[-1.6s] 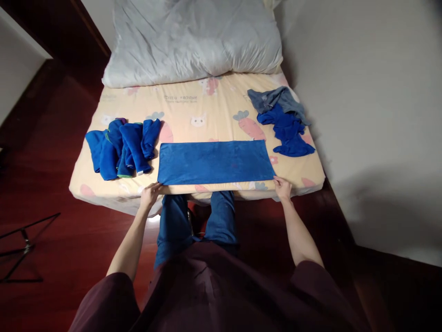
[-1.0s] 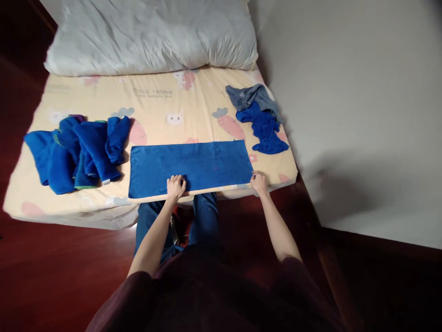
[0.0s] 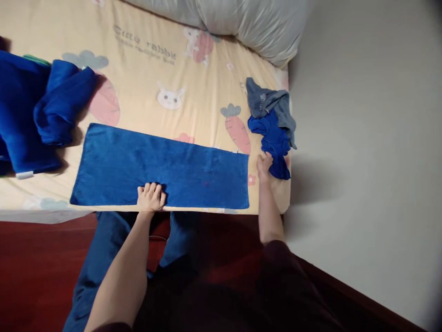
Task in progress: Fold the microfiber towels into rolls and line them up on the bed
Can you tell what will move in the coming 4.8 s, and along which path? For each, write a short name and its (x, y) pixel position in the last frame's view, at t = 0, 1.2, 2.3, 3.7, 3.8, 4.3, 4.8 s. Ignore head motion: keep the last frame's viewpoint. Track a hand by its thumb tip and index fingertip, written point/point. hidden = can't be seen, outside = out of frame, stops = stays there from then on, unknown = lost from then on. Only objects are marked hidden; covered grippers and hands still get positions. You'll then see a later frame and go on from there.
left hand: (163, 192)/(161, 193) (164, 193)/(162, 193) (161, 192)/(161, 192) (103, 181)/(98, 163) (103, 182)/(98, 164) (103, 184)/(96, 164) (104, 201)/(94, 181)

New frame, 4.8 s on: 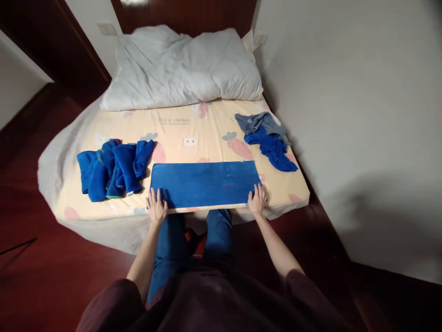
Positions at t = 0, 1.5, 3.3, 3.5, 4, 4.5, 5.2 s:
blue microfiber towel with red mark: (205, 184) (205, 184) (217, 171) (214, 157) (193, 164) (201, 223) (195, 167)
left hand: (165, 203)/(160, 192) (176, 210)/(178, 211) (194, 130)/(190, 128) (168, 110)/(164, 102) (110, 110)/(107, 96) (129, 247)/(129, 226) (149, 146)/(146, 138)
right hand: (250, 193)/(252, 186) (206, 203)/(207, 205) (259, 182)/(253, 187) (283, 141)/(277, 137) (278, 114)/(274, 112) (262, 217)/(262, 202) (236, 134)/(243, 132)

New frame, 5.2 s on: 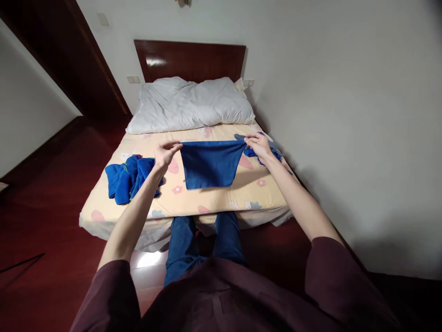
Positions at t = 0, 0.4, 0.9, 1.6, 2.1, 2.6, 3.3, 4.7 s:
blue microfiber towel with red mark: (211, 163) (209, 166) (208, 182) (206, 193) (206, 192) (207, 194) (206, 195) (205, 183)
left hand: (184, 145)/(179, 142) (188, 185)/(186, 180) (191, 201)/(189, 199) (186, 216)/(183, 214) (190, 180)/(187, 181) (188, 171)/(188, 172) (189, 173)/(190, 173) (188, 162)/(187, 163)
right hand: (241, 138)/(245, 137) (234, 175)/(236, 175) (227, 192)/(234, 196) (228, 211)/(235, 211) (221, 187)/(225, 187) (220, 171)/(220, 173) (218, 174)/(219, 173) (219, 161)/(219, 162)

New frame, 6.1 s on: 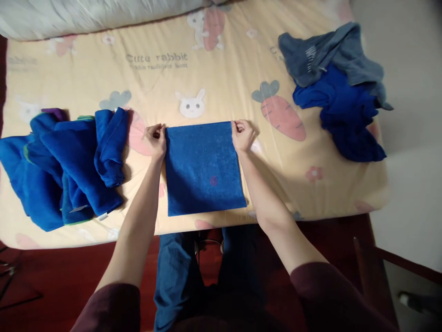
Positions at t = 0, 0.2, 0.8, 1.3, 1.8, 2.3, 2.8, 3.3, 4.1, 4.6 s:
blue microfiber towel with red mark: (204, 168) (203, 167) (204, 168) (202, 169) (202, 169) (202, 169) (202, 169) (202, 169) (202, 169) (203, 184)
left hand: (163, 125)/(162, 126) (163, 125)/(161, 123) (188, 153)/(182, 137) (188, 154)/(181, 138) (190, 156)/(182, 139) (190, 198)/(188, 181) (178, 211)/(177, 194) (192, 224)/(192, 205) (176, 219)/(184, 206) (167, 238)/(177, 226)
right hand: (234, 120)/(232, 122) (234, 120)/(233, 123) (232, 121)/(235, 123) (210, 143)/(213, 128) (208, 150)/(212, 135) (212, 187)/(215, 170) (227, 200)/(230, 183) (216, 213)/(217, 195) (234, 212)/(224, 200) (244, 224)/(231, 217)

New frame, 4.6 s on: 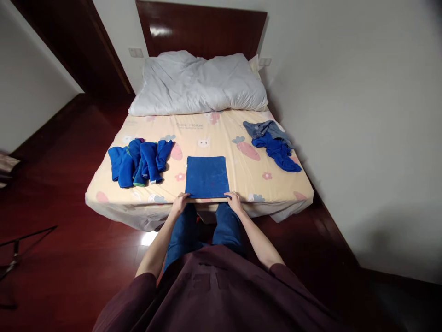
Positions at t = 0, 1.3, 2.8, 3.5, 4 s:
left hand: (185, 199)/(191, 195) (187, 189)/(188, 192) (188, 188)/(188, 191) (192, 199)/(195, 190) (191, 194)/(194, 186)
right hand: (230, 197)/(223, 194) (227, 188)/(231, 193) (225, 184)/(231, 191) (225, 198)/(222, 188) (222, 195)/(221, 186)

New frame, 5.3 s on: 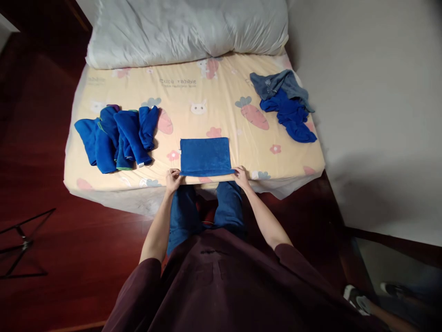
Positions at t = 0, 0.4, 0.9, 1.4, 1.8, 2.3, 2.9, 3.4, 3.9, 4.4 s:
left hand: (183, 173)/(182, 174) (182, 171)/(181, 174) (182, 169)/(180, 173) (182, 170)/(180, 174) (182, 170)/(179, 170) (183, 173)/(185, 168) (182, 169)/(184, 163) (182, 166)/(181, 166) stops
right hand: (232, 172)/(230, 173) (231, 168)/(233, 174) (230, 167)/(232, 173) (230, 167)/(233, 173) (230, 168)/(234, 170) (229, 173)/(224, 165) (232, 169)/(226, 161) (230, 164)/(230, 167) (229, 162)/(233, 170) (229, 163)/(231, 164)

